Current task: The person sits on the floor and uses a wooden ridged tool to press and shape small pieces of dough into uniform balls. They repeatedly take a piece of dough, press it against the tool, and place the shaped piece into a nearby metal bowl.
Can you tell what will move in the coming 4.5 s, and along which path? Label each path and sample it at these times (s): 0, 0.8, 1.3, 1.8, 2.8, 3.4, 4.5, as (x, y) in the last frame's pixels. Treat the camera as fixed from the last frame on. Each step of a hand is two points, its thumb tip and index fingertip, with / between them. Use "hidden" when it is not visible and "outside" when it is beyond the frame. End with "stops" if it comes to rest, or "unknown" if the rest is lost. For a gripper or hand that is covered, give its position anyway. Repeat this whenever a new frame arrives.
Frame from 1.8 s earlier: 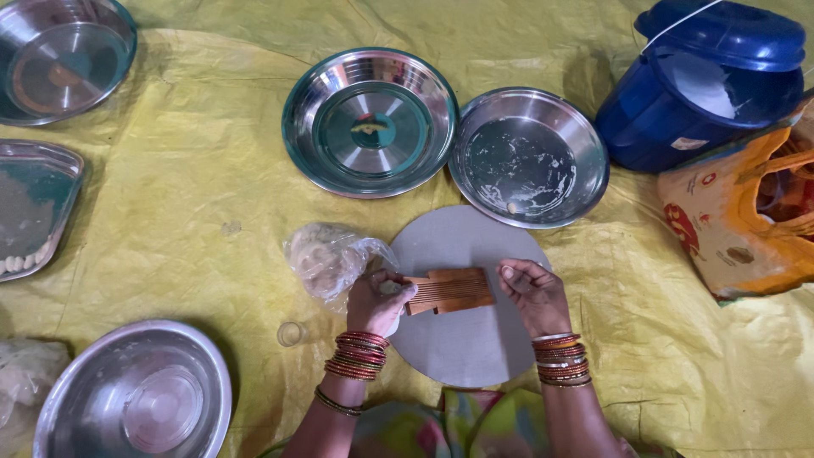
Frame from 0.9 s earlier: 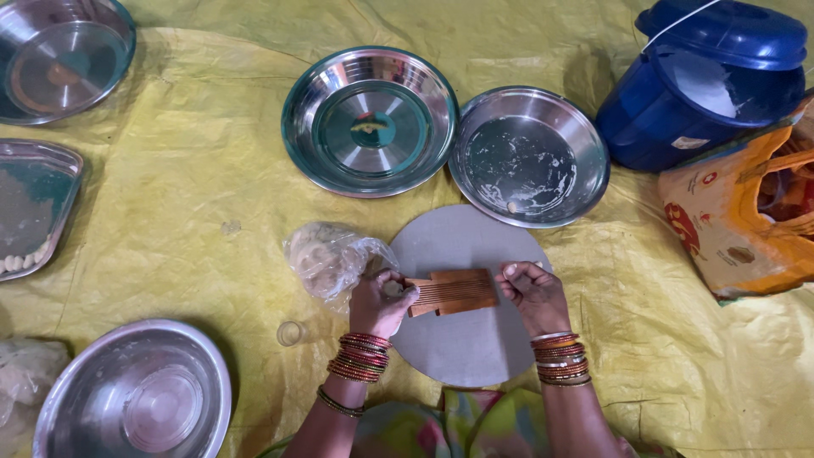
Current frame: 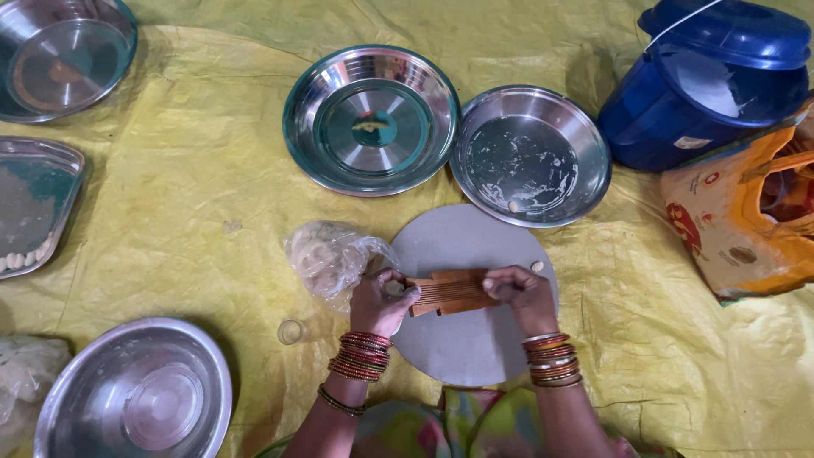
large lump of dough: (396, 322) (397, 322) (398, 323) (398, 322) (386, 324) (422, 330) (427, 325)
small dough piece: (488, 284) (459, 289) (471, 287) (480, 287) (514, 270) (515, 260) (515, 260)
left hand: (418, 287)/(408, 283) (418, 288)/(407, 287) (417, 290)/(408, 291) (415, 289)/(405, 289) (403, 293)/(394, 288) (436, 281)/(433, 267) (438, 293)/(432, 268)
right hand: (488, 284)/(488, 274) (458, 290)/(462, 281) (473, 289)/(476, 281) (482, 286)/(487, 288) (518, 275)/(517, 268) (440, 319)/(429, 301) (449, 298)/(449, 299)

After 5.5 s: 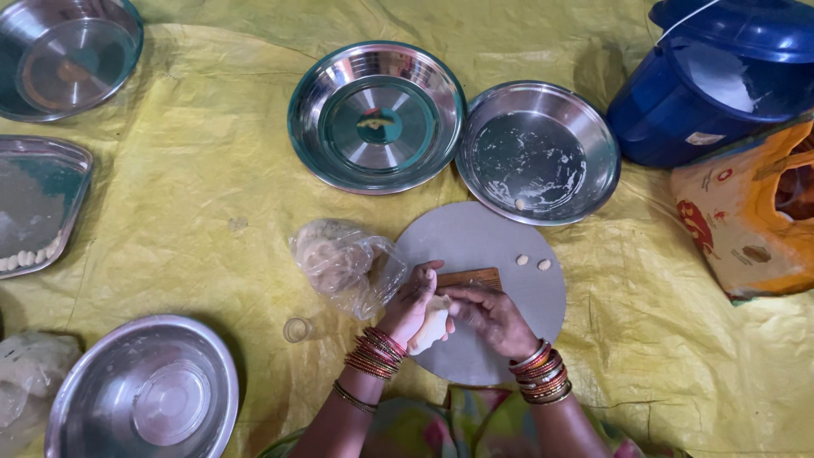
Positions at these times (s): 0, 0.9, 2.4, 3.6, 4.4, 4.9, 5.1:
large lump of dough: (431, 324) (437, 328) (423, 323) (422, 322) (419, 321) (415, 323) (412, 325)
small dough piece: hidden (462, 290) (494, 273) stops
left hand: (428, 270)/(446, 266) (452, 298)/(444, 255) (439, 283)/(433, 297) (437, 285)/(436, 296) (434, 283)/(428, 294) (428, 283)/(423, 294) (426, 284)/(418, 292)
right hand: (456, 312)/(445, 296) (465, 290)/(465, 277) (490, 273)/(482, 267) (490, 278)/(489, 272) (500, 268)/(489, 282) (489, 276)/(487, 270) (490, 280)/(490, 272)

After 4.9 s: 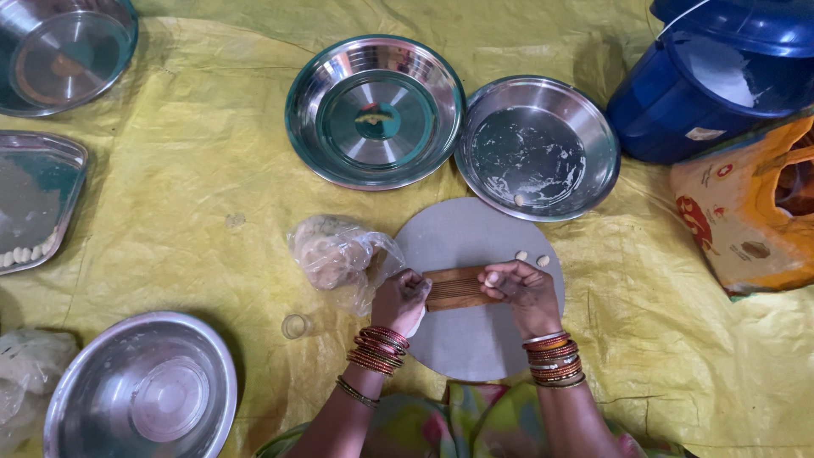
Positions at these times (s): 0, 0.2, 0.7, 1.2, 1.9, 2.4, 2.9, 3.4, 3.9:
large lump of dough: (416, 321) (413, 323) hidden hidden (405, 300) (398, 322) (398, 290) stops
small dough piece: (492, 277) (495, 276) (499, 276) (498, 273) (502, 274) (490, 276) (460, 289) (463, 287) (468, 286)
left hand: (429, 281)/(423, 291) (427, 281)/(419, 289) (424, 310)/(404, 282) (415, 311)/(403, 282) (425, 316)/(405, 280) (425, 302)/(409, 278) (425, 296)/(413, 279) stops
right hand: (490, 274)/(488, 268) (491, 279)/(491, 270) (497, 271)/(486, 274) (494, 276)/(494, 263) (505, 274)/(499, 264) (496, 278)/(490, 267) (462, 290)/(461, 282) (465, 290)/(467, 283) (474, 286)/(472, 281)

